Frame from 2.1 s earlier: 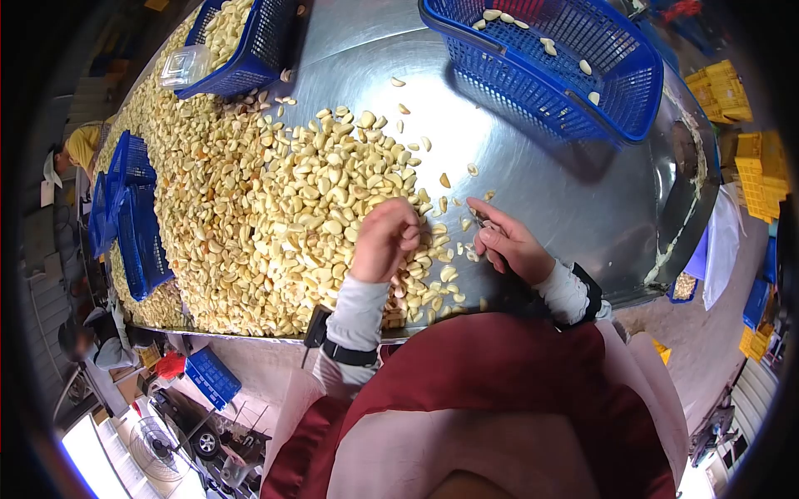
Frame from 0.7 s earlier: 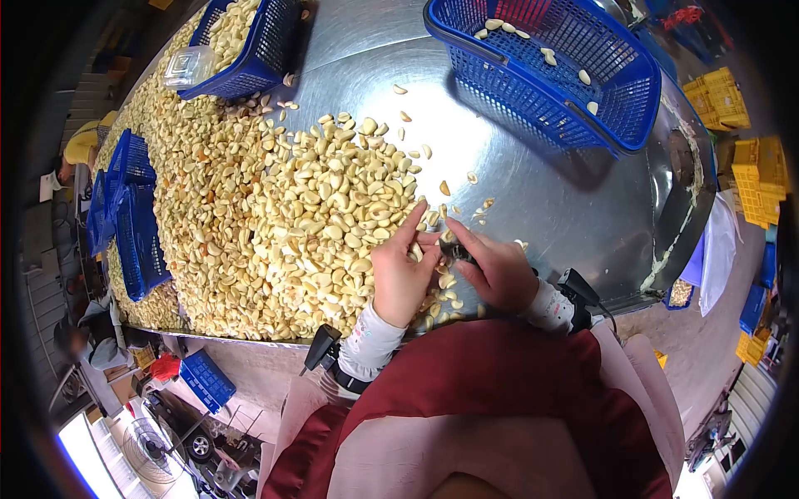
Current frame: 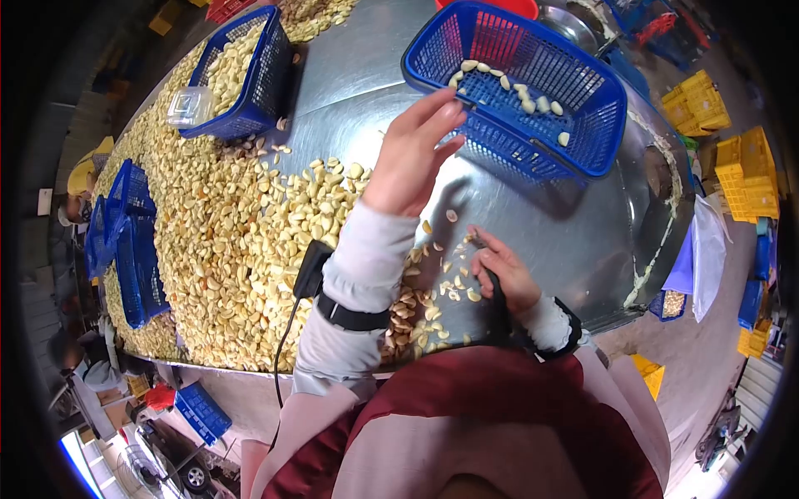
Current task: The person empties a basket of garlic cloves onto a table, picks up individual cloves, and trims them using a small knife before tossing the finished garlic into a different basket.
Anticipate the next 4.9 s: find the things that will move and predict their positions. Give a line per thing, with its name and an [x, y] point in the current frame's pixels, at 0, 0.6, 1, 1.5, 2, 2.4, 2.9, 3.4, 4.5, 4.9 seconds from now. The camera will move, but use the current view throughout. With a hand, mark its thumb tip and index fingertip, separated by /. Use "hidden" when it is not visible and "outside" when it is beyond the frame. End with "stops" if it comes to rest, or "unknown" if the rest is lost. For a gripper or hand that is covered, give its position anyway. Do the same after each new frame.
small black-handled knife: [488, 268] [422, 290] [329, 342] [269, 351] [291, 361] [280, 336] [251, 333] [256, 331] [262, 320] [252, 315]
pale garlic clove: hidden hidden [270, 286] [260, 331] [255, 331] hidden hidden hidden hidden hidden
pale garlic clove: hidden hidden hidden hidden hidden [248, 282] [252, 316] hidden hidden hidden
left hand: [448, 105]/[455, 99] [280, 300]/[274, 289] [260, 287]/[272, 275] [254, 331]/[256, 317] [250, 325]/[251, 317] [248, 291]/[249, 281] [249, 326]/[251, 310] [233, 280]/[232, 273] [230, 310]/[235, 302] [239, 315]/[243, 305]
right hand: [482, 253]/[468, 232] [416, 303]/[409, 270] [316, 346]/[324, 315] [262, 356]/[269, 323] [282, 346]/[293, 316] [274, 343]/[277, 314] [252, 340]/[246, 310] [248, 335]/[252, 304] [252, 325]/[262, 294] [252, 328]/[245, 296]

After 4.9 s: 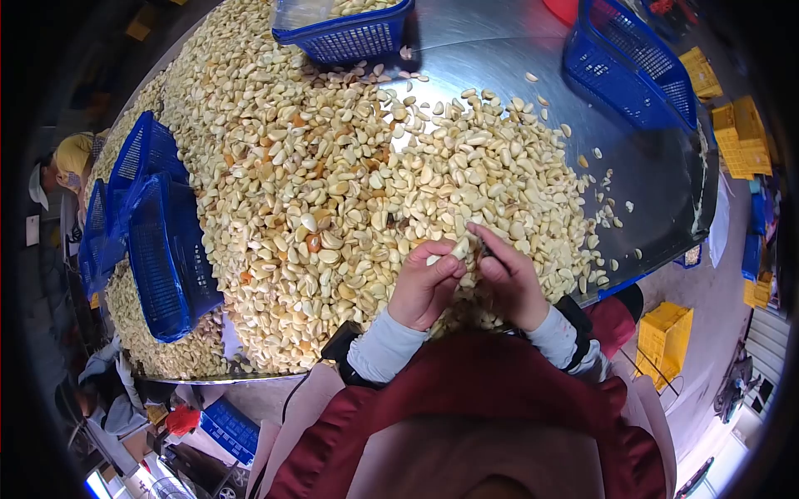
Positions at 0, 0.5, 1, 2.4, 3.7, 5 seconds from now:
small black-handled knife: [484, 248] [495, 251] [488, 250] [504, 256] [534, 245] [550, 240]
pale garlic clove: hidden hidden hidden [480, 243] [510, 228] [540, 217]
left hand: [443, 259]/[444, 245] [461, 259]/[461, 244] [375, 181]/[371, 180] [471, 240]/[481, 239] [502, 236]/[507, 213] [526, 222]/[531, 207]
right hand: [477, 271]/[473, 222] [484, 269]/[481, 223] [485, 262]/[470, 226] [498, 268]/[489, 228] [517, 258]/[528, 203] [544, 251]/[555, 205]

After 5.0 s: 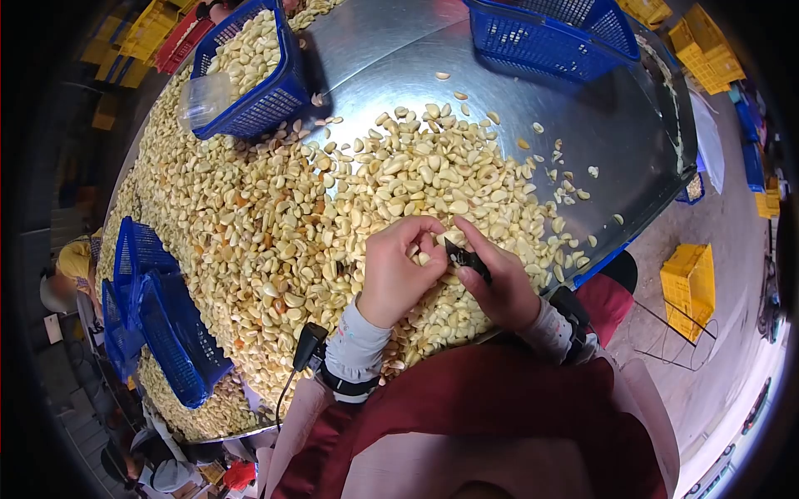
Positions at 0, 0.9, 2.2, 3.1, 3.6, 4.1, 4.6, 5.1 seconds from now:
small black-handled knife: [466, 258] [537, 272] [481, 268] [462, 253] [465, 273] [473, 268] [459, 268] [476, 262]
blue plastic basket with a few garlic cloves: [552, 27] [557, 15] [409, 31] [406, 50] stops
pale garlic clove: hidden hidden hidden [428, 230] [445, 246] [435, 254] [426, 262] [416, 270]
left hand: [437, 246]/[437, 230] [553, 42]/[545, 26] [397, 88]/[391, 74] [416, 239]/[417, 221] [431, 252]/[436, 235] [401, 211]/[399, 199] [423, 249]/[427, 240] [415, 246]/[423, 232]
right hand: [461, 272]/[462, 220] [528, 282]/[530, 244] [472, 274]/[459, 246] [457, 267]/[450, 221] [463, 283]/[457, 232] [469, 277]/[457, 238] [453, 282]/[454, 228] [469, 264]/[457, 228]

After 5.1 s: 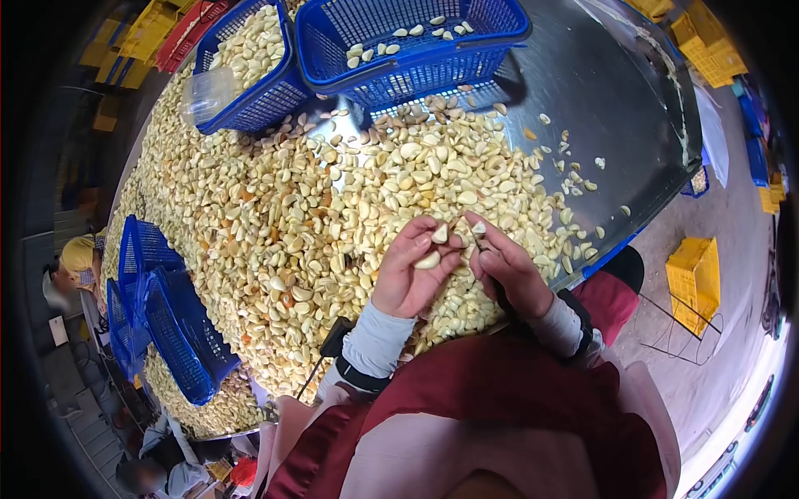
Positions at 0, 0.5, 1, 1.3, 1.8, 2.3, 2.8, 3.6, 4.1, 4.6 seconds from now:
small black-handled knife: [487, 252] [484, 248] [489, 237] [483, 241] [509, 242] [496, 229] [478, 243] [521, 232] [513, 229] [541, 244]
pale garlic clove: [427, 261] [424, 244] [421, 228] [419, 218] hidden hidden hidden hidden hidden hidden
pale garlic clove: [439, 233] [465, 249] [437, 176] [452, 224] hidden hidden hidden hidden hidden hidden
pale garlic clove: hidden hidden hidden hidden hidden [439, 175] [461, 215] hidden hidden hidden
left hand: [426, 237]/[434, 223] [445, 247]/[446, 236] [434, 190]/[434, 179] [456, 238]/[455, 217] [408, 66]/[409, 56] [428, 167]/[444, 162] [454, 197]/[468, 192] [481, 160]/[484, 149] [478, 192]/[489, 190] [408, 33]/[401, 35]
right hand: [480, 254]/[467, 218] [473, 253]/[461, 216] [479, 250]/[469, 213] [473, 250]/[469, 205] [503, 233]/[489, 198] [488, 240]/[476, 202] [474, 258]/[477, 196] [514, 231]/[505, 193] [502, 237]/[521, 181] [546, 216]/[528, 194]

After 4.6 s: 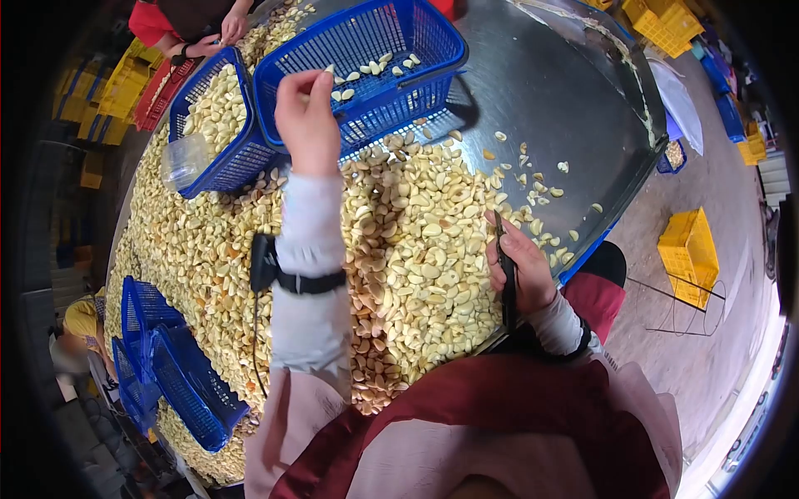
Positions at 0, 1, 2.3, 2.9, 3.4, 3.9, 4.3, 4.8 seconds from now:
small black-handled knife: [506, 262] [493, 252] [485, 250] [488, 271] [482, 276] [481, 272] [487, 262] [467, 264]
pale garlic clove: hidden [482, 224] [442, 212] [417, 266] hidden hidden hidden hidden
left hand: [346, 88]/[340, 90] [468, 232]/[476, 224] [429, 208]/[440, 199] [413, 255]/[423, 243] [324, 135]/[328, 129] [375, 214]/[374, 207] [386, 160]/[379, 154] [438, 243]/[443, 224]
right hand: [505, 235]/[487, 216] [483, 262]/[500, 209] [473, 261]/[470, 219] [485, 257]/[466, 230] [475, 260]/[460, 234] [475, 260]/[460, 236] [478, 257]/[464, 231] [456, 274]/[454, 220]

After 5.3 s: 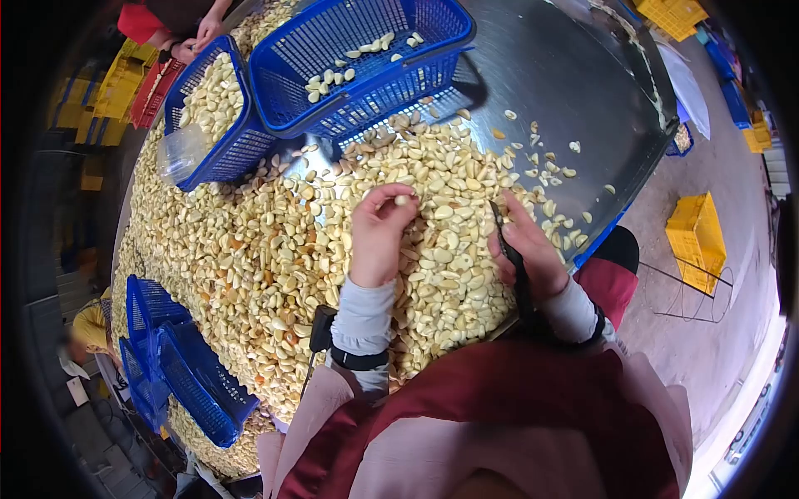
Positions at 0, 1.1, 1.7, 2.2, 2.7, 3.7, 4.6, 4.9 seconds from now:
small black-handled knife: [509, 247] [473, 245] [482, 245] [525, 236] [510, 250] [475, 257] [522, 265] [513, 270]
pale garlic clove: [402, 200] [428, 225] [426, 228] hidden hidden hidden hidden hidden
left hand: [416, 206]/[414, 195] [446, 232]/[442, 208] [450, 240]/[440, 217] [349, 79]/[334, 71] [443, 213]/[445, 196] [444, 262]/[437, 231] [462, 264]/[466, 241] [474, 272]/[469, 266]
right hand: [506, 226]/[495, 199] [468, 260]/[468, 202] [468, 253]/[460, 205] [526, 194]/[504, 185] [505, 215]/[483, 199] [473, 272]/[460, 228] [515, 243]/[501, 209] [504, 243]/[488, 215]

